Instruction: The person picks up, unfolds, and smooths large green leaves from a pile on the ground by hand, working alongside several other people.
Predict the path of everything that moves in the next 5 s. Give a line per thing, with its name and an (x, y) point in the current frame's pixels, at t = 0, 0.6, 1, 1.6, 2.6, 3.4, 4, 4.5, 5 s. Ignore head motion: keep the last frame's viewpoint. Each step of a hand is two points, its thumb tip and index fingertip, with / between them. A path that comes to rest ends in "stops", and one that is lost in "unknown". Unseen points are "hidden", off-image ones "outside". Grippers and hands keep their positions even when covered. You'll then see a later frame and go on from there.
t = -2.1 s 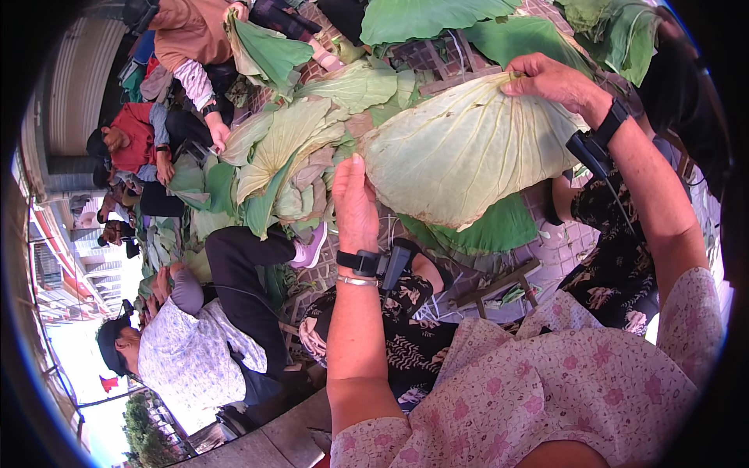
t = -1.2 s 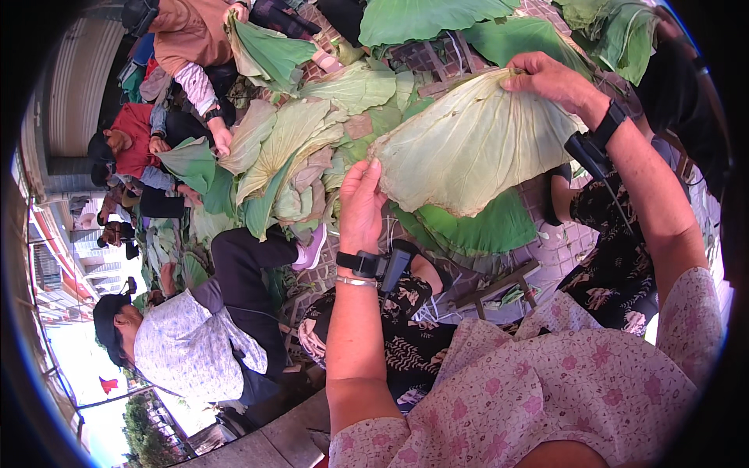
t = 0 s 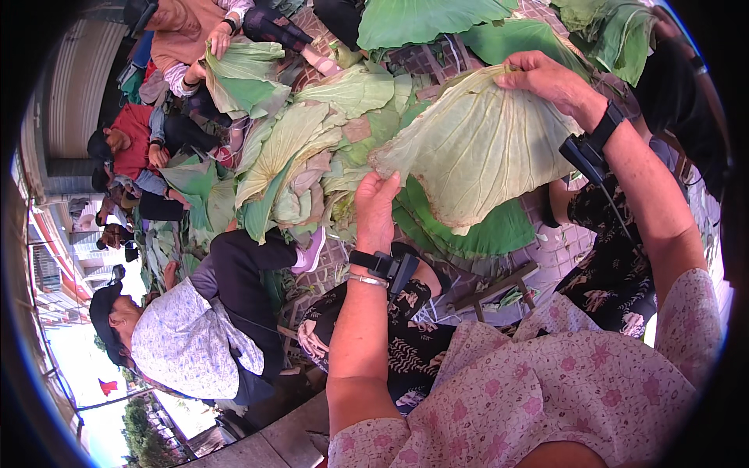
pale dried lotus leaf: (474, 146) (426, 113) (435, 73) (423, 90) (430, 92) (463, 69) (459, 69) (453, 75) (454, 83)
left hand: (394, 170)/(393, 168) (319, 135)/(322, 129) (343, 109)/(337, 98) (307, 99)/(322, 95) (322, 109)/(335, 107) (362, 114)/(370, 115) (354, 112)/(364, 111) (341, 111)/(359, 108) (347, 112)/(363, 109)
right hand: (497, 79)/(502, 86) (473, 41)/(480, 46) (470, 6)/(476, 10) (467, 19)/(471, 24) (473, 7)/(477, 15) outside/(489, 1) outside outside/(486, 6) outside/(488, 2)

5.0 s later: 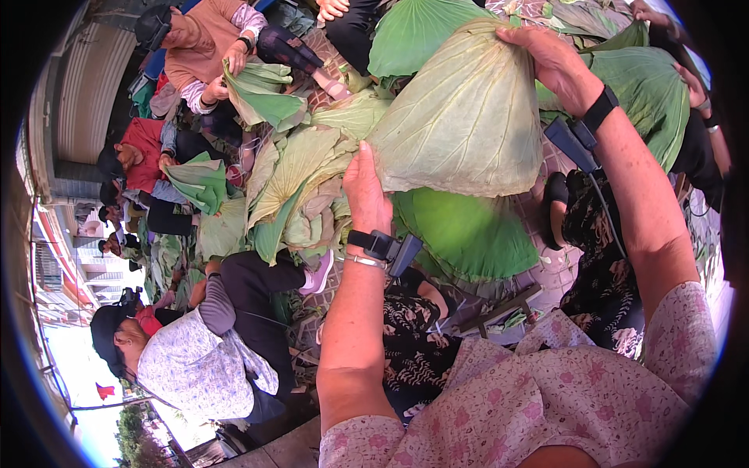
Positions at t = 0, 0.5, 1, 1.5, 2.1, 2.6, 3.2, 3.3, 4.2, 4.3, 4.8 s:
pale dried lotus leaf: (462, 117) (470, 113) (464, 120) (471, 120) (457, 124) (466, 116) (485, 104) (526, 82) (522, 148) (517, 149) (387, 135)
left hand: (362, 143)/(377, 140) (378, 144)/(385, 141) (369, 144)/(379, 136) (394, 147)/(410, 139) (378, 152)/(391, 149) (407, 161)/(409, 151) (408, 162)/(409, 167) (414, 151)/(431, 160) (461, 190)/(450, 176) (458, 188)/(448, 177) (333, 161)/(326, 158)
right hand: (501, 31)/(495, 37) (507, 27)/(495, 33) (506, 32)/(496, 37) (508, 32)/(497, 36) (501, 34)/(491, 40) (510, 25)/(500, 30) (475, 63)/(475, 53) (466, 114)/(464, 100) (468, 182)/(459, 174) (467, 182)/(458, 173) (450, 167)/(423, 139)

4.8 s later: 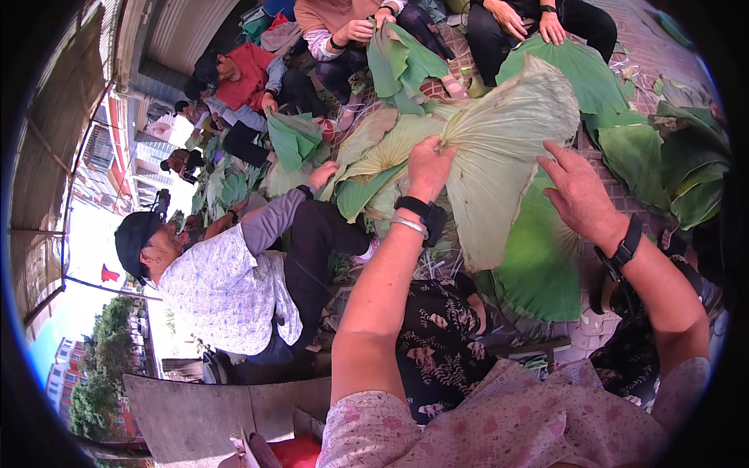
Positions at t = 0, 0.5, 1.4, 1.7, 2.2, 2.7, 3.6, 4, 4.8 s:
pale dried lotus leaf: (503, 146) (379, 133) (400, 153) (419, 154) stops
green lotus leaf with pale underside: (538, 257) (538, 257) (538, 257) (538, 257) (572, 234) (554, 223) (553, 214) (552, 218) (571, 209)
left hand: (451, 149)/(444, 144) (359, 166)/(358, 164) (358, 171)/(371, 189) (390, 140)/(397, 152) (525, 205)/(527, 208) (527, 216)/(529, 220) (536, 230)/(538, 234) (536, 231)/(537, 234) (533, 198)/(536, 217)
right hand: (555, 195)/(545, 161) (555, 226)/(556, 215) (558, 247)/(557, 241) (583, 253)/(582, 249) (582, 242)/(581, 235) (571, 244)/(576, 236) (569, 228)/(569, 224) (565, 234)/(566, 232) (551, 220)/(551, 214)

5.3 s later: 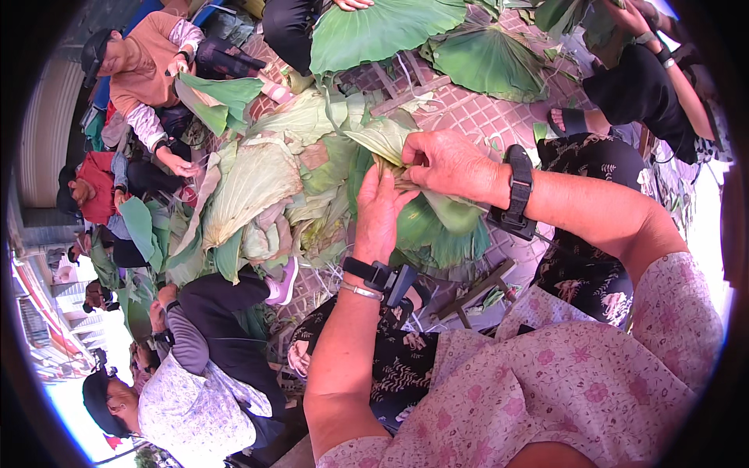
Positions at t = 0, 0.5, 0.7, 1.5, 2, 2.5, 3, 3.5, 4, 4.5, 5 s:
green lotus leaf with pale underside: (415, 170) (406, 185) (400, 185) (431, 195) (444, 216) (444, 216) (442, 201) (421, 202) (430, 213) (418, 190) (421, 194)
left hand: (388, 169)/(396, 156) (348, 181)/(348, 167) (339, 182)/(342, 170) (396, 183)/(394, 156) (412, 196)/(398, 160) (413, 193)/(392, 151) (404, 188)/(388, 162) (411, 193)/(404, 168) (410, 198)/(397, 163) (408, 191)/(397, 168) (394, 180)/(401, 180)
right hand: (415, 174)/(415, 164) (445, 60)/(445, 55) (441, 64)/(442, 59) (400, 173)/(382, 163) (412, 185)/(401, 174) (414, 183)/(397, 174) (415, 181)/(394, 172) (422, 180)/(408, 170) (418, 183)/(401, 172) (430, 163)/(422, 150) (440, 148)/(429, 137)

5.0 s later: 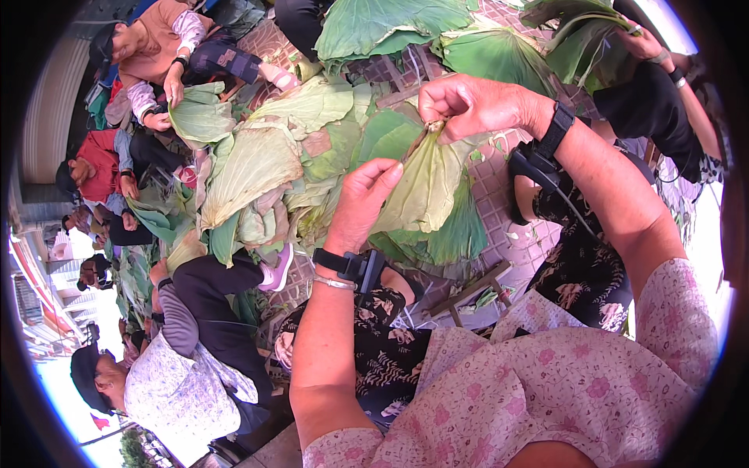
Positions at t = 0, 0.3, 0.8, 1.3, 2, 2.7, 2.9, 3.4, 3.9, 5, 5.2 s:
green lotus leaf with pale underside: (424, 187) (445, 188) (454, 183) (452, 188) (439, 155) (461, 164) (456, 181) (431, 202) (399, 184) (412, 181) (396, 189)
left hand: (398, 170)/(405, 171) (401, 172)/(408, 170) (420, 174)/(419, 179) (403, 181)/(404, 176) (387, 176)/(388, 169) (408, 182)/(401, 160) (422, 193)/(409, 171) (405, 189)/(401, 180) (373, 186)/(370, 174) (349, 176)/(349, 160) (345, 168)/(345, 153)
right hand: (447, 141)/(437, 129) (452, 148)/(437, 139) (445, 151)/(433, 143) (445, 151)/(434, 142) (452, 104)/(442, 94) (443, 139)/(431, 127) (427, 175)/(413, 164) (446, 167)/(427, 152) (453, 170)/(431, 145) (460, 98)/(463, 97) (436, 117)/(427, 101)

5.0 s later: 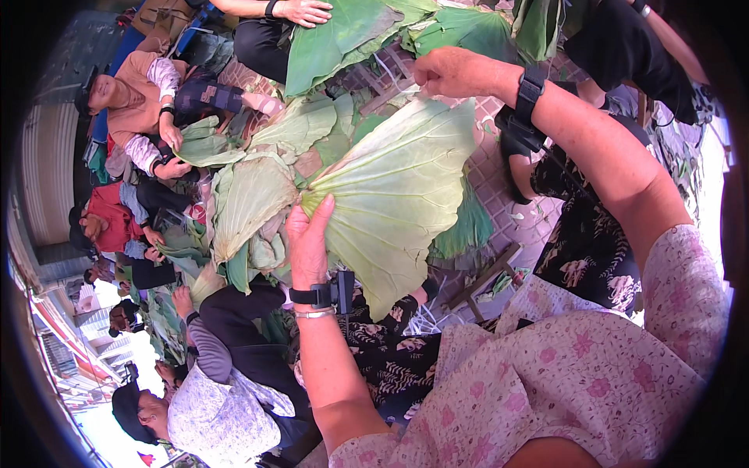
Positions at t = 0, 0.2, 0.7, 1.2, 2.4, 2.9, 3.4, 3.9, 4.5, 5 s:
green lotus leaf with pale underside: (392, 193) (378, 203) (377, 208) (371, 214) (374, 140) (359, 129) (346, 127) stops
left hand: (330, 201)/(329, 184) (325, 195)/(324, 180) (341, 193)/(337, 178) (398, 198)/(387, 169) (302, 188)/(310, 187) (381, 163)/(328, 159) (366, 153)/(341, 141) (377, 160)/(372, 150) (392, 160)/(385, 154) (368, 168)/(357, 157)
right hand: (425, 98)/(428, 96) (405, 123)/(393, 109) (403, 160)/(395, 146) (382, 159)/(385, 179) (411, 40)/(402, 50) (382, 71)/(376, 79) (355, 103)/(352, 105) (364, 102)/(364, 98) (358, 115)/(358, 110) (363, 110)/(362, 107)

